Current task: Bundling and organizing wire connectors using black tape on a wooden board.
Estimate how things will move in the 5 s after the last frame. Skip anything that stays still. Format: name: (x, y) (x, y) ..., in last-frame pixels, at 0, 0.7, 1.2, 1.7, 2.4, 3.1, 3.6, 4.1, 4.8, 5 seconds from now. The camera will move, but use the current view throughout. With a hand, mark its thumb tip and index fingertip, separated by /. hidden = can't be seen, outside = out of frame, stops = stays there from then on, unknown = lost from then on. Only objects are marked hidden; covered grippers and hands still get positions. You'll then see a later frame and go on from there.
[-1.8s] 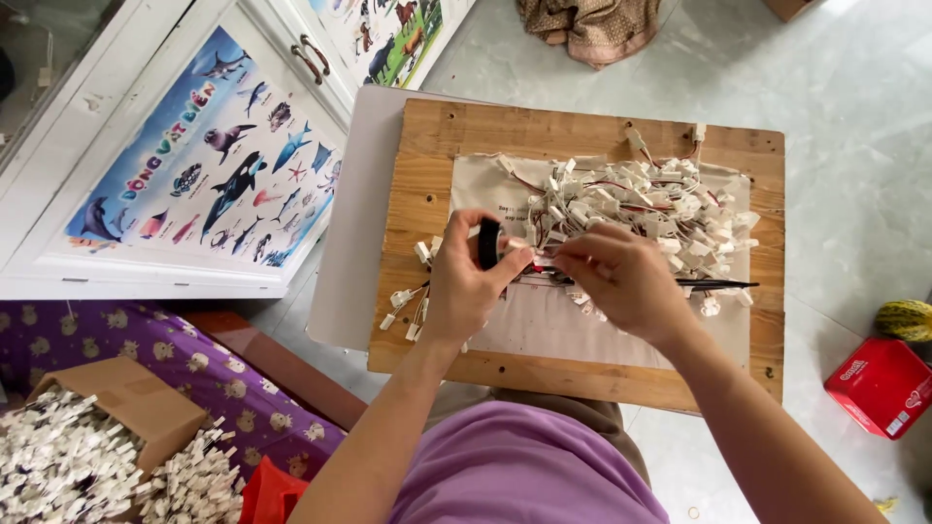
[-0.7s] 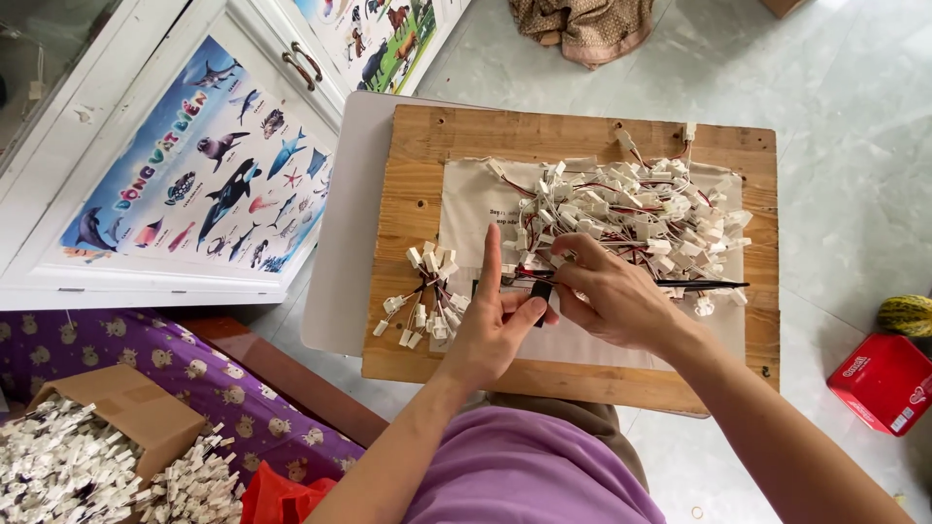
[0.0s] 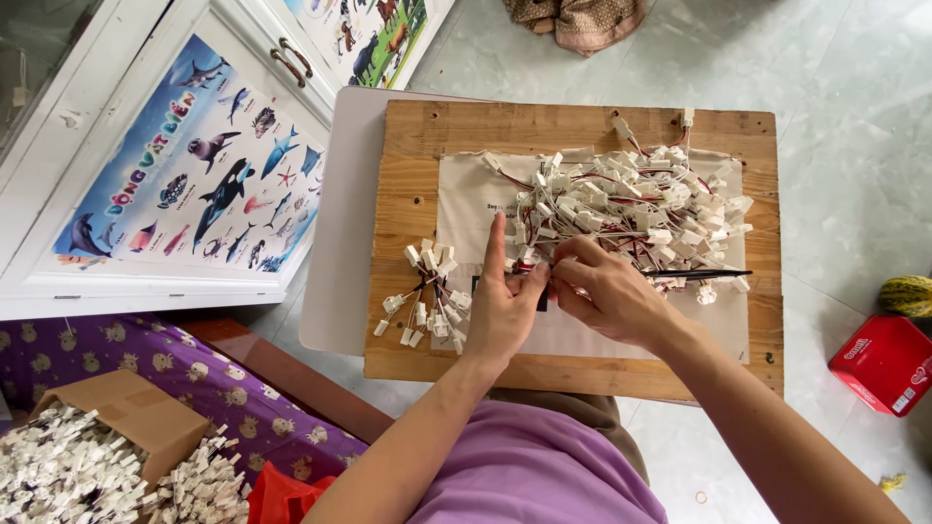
black tape roll: (542, 297) (532, 285) (557, 281) (568, 279) (574, 291) (531, 328) (525, 358) (498, 278) (418, 250) (447, 240)
wire with white connectors: (533, 268) (531, 261) (543, 259) (542, 304) (540, 308) (535, 309) (533, 325) (542, 308) hidden hidden
left hand: (543, 268)/(496, 213) (526, 259)/(498, 215) (557, 303)/(493, 196) (480, 241)/(482, 173) (530, 253)/(495, 162) (538, 343)/(536, 295) (533, 323)/(542, 333) (532, 289)/(511, 262) (453, 256)/(418, 242) (489, 237)/(457, 222)
right hand: (555, 292)/(558, 292) (548, 287)/(550, 280) (583, 272)/(580, 270) (583, 326)/(589, 338) (574, 328)/(578, 345) (544, 334)/(542, 315) (547, 328)/(543, 313) (550, 319)/(536, 313) (654, 240)/(661, 222) (658, 246)/(661, 218)

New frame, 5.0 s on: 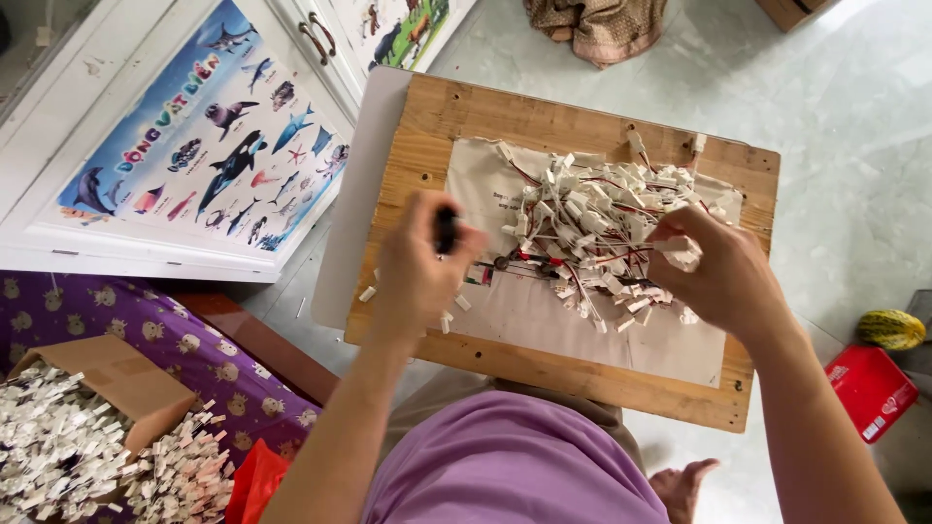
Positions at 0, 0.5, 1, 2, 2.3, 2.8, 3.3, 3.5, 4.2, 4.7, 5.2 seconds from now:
black tape roll: (446, 229) (501, 242) (450, 233) (514, 261) (535, 270) (524, 260) (508, 271) (523, 298) (473, 323) (447, 277) (423, 267)
wire with white connectors: (658, 249) (558, 256) (530, 257) (533, 265) (543, 259) (519, 286) (504, 298) (530, 266) (490, 292) (497, 296) (469, 275)
left hand: (487, 231)/(457, 212) (534, 248)/(512, 228) (477, 239)/(462, 223) (540, 262)/(484, 200) (510, 242)/(471, 202) (460, 235)/(442, 185) (433, 252)/(417, 185) (520, 333)/(476, 249) (494, 307)/(491, 302) (463, 278)/(460, 262) (462, 264)/(431, 249)
right hand: (651, 260)/(657, 233) (556, 271)/(550, 233) (549, 276)/(551, 269) (549, 285)/(542, 286) (560, 267)/(555, 260) (553, 294)/(549, 295) (546, 311)/(542, 315) (553, 281)/(543, 286) (504, 299)/(497, 287) (513, 296)/(499, 295) (511, 280)/(492, 281)

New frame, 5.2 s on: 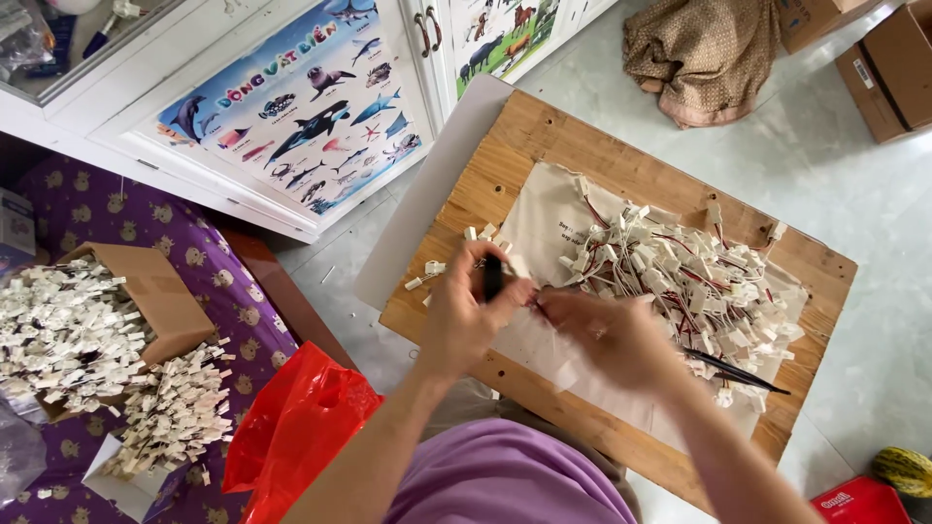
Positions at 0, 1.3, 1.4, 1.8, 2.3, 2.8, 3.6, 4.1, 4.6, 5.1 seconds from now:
black tape roll: (492, 277) (543, 272) (542, 269) (543, 273) (530, 270) (570, 321) (581, 319) (584, 315) (581, 308) (579, 299)
wire with white connectors: hidden (593, 295) (588, 292) (588, 294) (582, 295) (583, 308) (588, 307) (590, 304) (591, 303) (559, 320)
left hand: (531, 285)/(504, 261) (574, 280)/(553, 261) (571, 277)/(552, 262) (573, 285)/(549, 266) (545, 279)/(540, 263) (578, 336)/(582, 309) (583, 325)/(542, 244) (586, 323)/(552, 236) (594, 303)/(553, 231) (544, 246)/(519, 190)
right hand: (571, 313)/(552, 308) (603, 301)/(601, 292) (602, 300)/(598, 290) (599, 302)/(599, 291) (602, 318)/(601, 312) (599, 326)/(595, 312) (599, 320)/(597, 317) (599, 320)/(596, 316) (599, 323)/(591, 314) (587, 337)/(582, 330)

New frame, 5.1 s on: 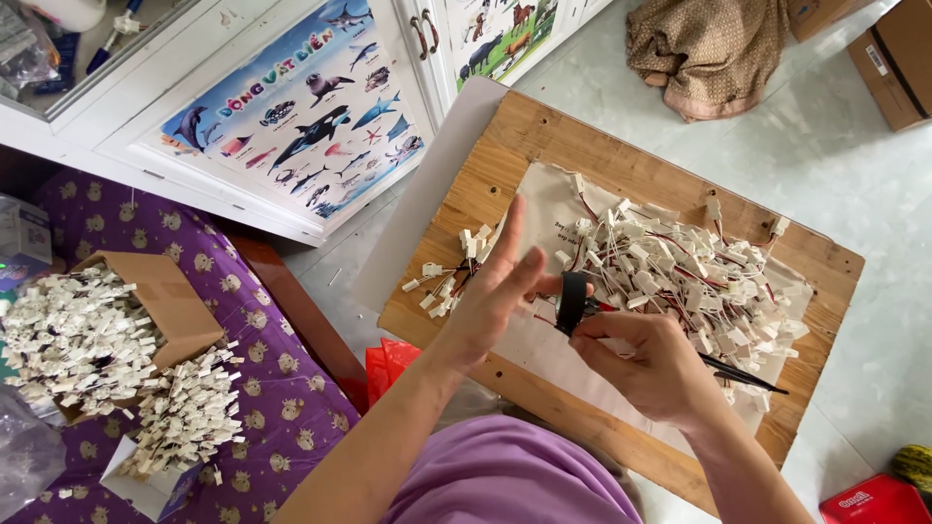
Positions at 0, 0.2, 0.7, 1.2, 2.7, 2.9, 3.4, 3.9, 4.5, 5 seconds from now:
black tape roll: (571, 303) (580, 307) (571, 336) (532, 346) (470, 236) (459, 223) (553, 231) (508, 263) (582, 320) (593, 322)
wire with white connectors: (555, 323) (590, 326) (580, 315) (542, 326) hidden hidden hidden hidden hidden hidden
wire with white connectors: (587, 207) (587, 207) (587, 207) (587, 207) (583, 198) (582, 188) (599, 245) (574, 294) (584, 304) (598, 303)
left hand: (532, 251)/(510, 194) (574, 298)/(525, 194) (554, 335)/(509, 220) (544, 351)/(546, 292) (500, 242)/(469, 226) (487, 220)/(467, 216) (594, 245)/(566, 224) (526, 274)/(520, 257) (584, 317)/(547, 233) (595, 297)/(543, 226)
right hand: (582, 340)/(578, 333) (582, 341)/(579, 338) (576, 350)/(574, 349) (552, 342)/(551, 323) (574, 195)/(584, 201) (573, 190)/(580, 199) (601, 265)/(595, 255) (602, 318)/(598, 311) (601, 320)/(597, 314) (617, 320)/(608, 314)

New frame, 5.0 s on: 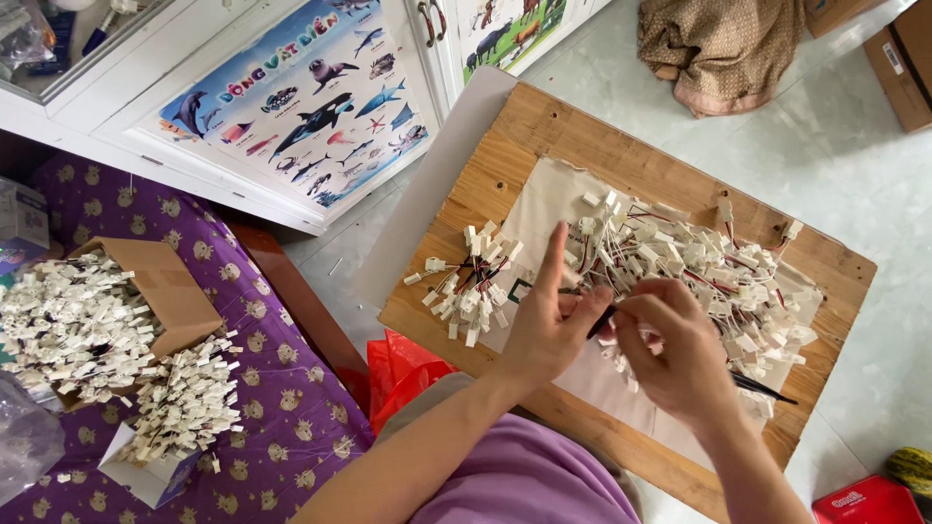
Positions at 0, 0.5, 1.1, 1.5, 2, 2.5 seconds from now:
black tape roll: (600, 320) (622, 308) (591, 314) (555, 287) (540, 271) (523, 252)
wire with white connectors: (607, 301) (633, 324) (609, 327) (561, 285) (553, 295) (553, 281)
left hand: (604, 295)/(553, 221) (623, 322)/(564, 193) (595, 352)/(546, 210) (553, 306)/(562, 265) (558, 296)/(564, 299) (544, 261)/(536, 236)
right hand: (625, 319)/(616, 312) (615, 329)/(606, 329) (623, 305)/(610, 310) (562, 302)/(563, 287) (575, 299)/(573, 287) (561, 296)/(545, 286)

